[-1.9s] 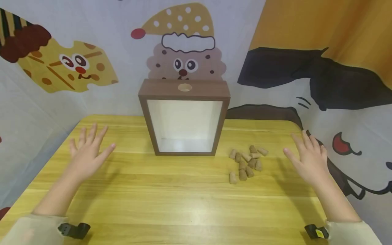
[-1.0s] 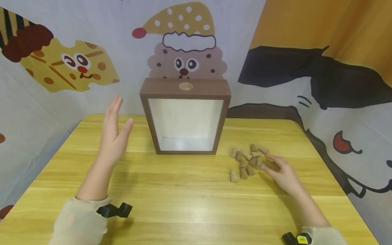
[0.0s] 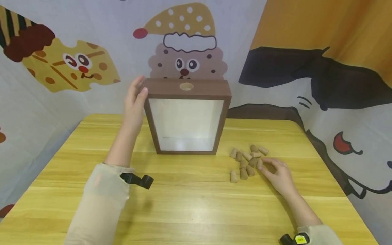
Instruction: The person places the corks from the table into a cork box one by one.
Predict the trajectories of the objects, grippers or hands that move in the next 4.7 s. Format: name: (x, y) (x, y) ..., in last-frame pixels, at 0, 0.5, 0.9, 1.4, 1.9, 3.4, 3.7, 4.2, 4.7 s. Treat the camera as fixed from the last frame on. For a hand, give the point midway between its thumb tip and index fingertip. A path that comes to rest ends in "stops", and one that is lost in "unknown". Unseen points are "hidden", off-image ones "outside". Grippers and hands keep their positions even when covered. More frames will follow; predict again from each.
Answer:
tan cork: (260, 164) (262, 164) (263, 161) (258, 157) (257, 150) (212, 83) (195, 77) (186, 82) (169, 144)
right hand: (263, 164) (265, 163) (266, 161) (261, 157) (260, 150) (214, 81) (197, 74) (187, 79) (190, 77)

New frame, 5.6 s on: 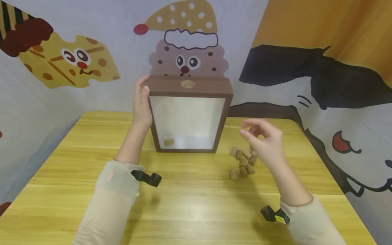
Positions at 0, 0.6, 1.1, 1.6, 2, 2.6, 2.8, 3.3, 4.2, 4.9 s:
tan cork: hidden (263, 149) (263, 149) (264, 149) (264, 146) (265, 131) (262, 125) (241, 106) (208, 69) (194, 71)
right hand: (244, 128) (268, 139) (268, 144) (265, 148) (265, 144) (267, 129) (264, 124) (243, 105) (210, 65) (196, 71)

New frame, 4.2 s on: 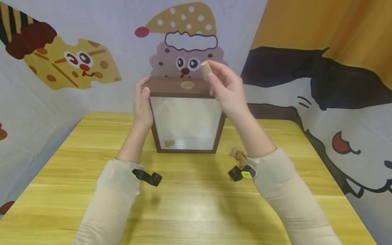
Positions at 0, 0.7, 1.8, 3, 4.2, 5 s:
tan cork: (206, 71) (193, 72) (179, 138) stops
tan cork: (233, 175) (233, 175) (233, 175) (233, 175) (233, 174) (236, 161)
right hand: (209, 67) (195, 72) (192, 76) (233, 163) (234, 172) (235, 157)

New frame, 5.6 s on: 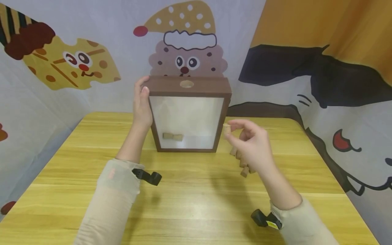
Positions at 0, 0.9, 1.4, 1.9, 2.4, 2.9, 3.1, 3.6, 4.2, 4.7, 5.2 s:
tan cork: (227, 131) (202, 83) (189, 78) (193, 142) stops
tan cork: (254, 146) (254, 146) (254, 146) (254, 146) (254, 146) (254, 146) (254, 146) (254, 146) (254, 146) (253, 145) (254, 138)
right hand: (228, 128) (204, 79) (191, 74) (190, 77) (213, 86) (249, 111) (257, 122) (261, 137) (256, 144) (254, 144) (255, 136)

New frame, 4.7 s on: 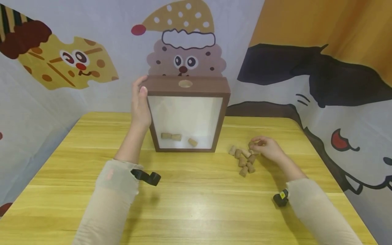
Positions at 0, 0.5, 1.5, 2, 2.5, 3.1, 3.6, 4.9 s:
tan cork: (252, 145) (253, 137) (233, 95) (213, 76) (193, 73) (185, 78) (176, 142) (176, 142)
right hand: (253, 144) (254, 135) (236, 94) (215, 74) (194, 70) (187, 75) (199, 78) (256, 145)

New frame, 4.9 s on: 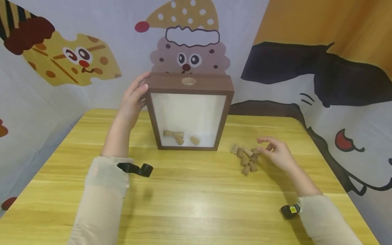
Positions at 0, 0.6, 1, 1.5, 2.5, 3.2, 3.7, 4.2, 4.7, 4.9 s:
tan cork: (256, 150) (256, 150) (257, 151) (259, 146) (247, 116) (215, 79) (196, 67) (188, 71) (176, 139) (176, 139)
right hand: (259, 145) (259, 149) (258, 151) (260, 145) (249, 117) (215, 80) (196, 67) (190, 71) (193, 71) (201, 74)

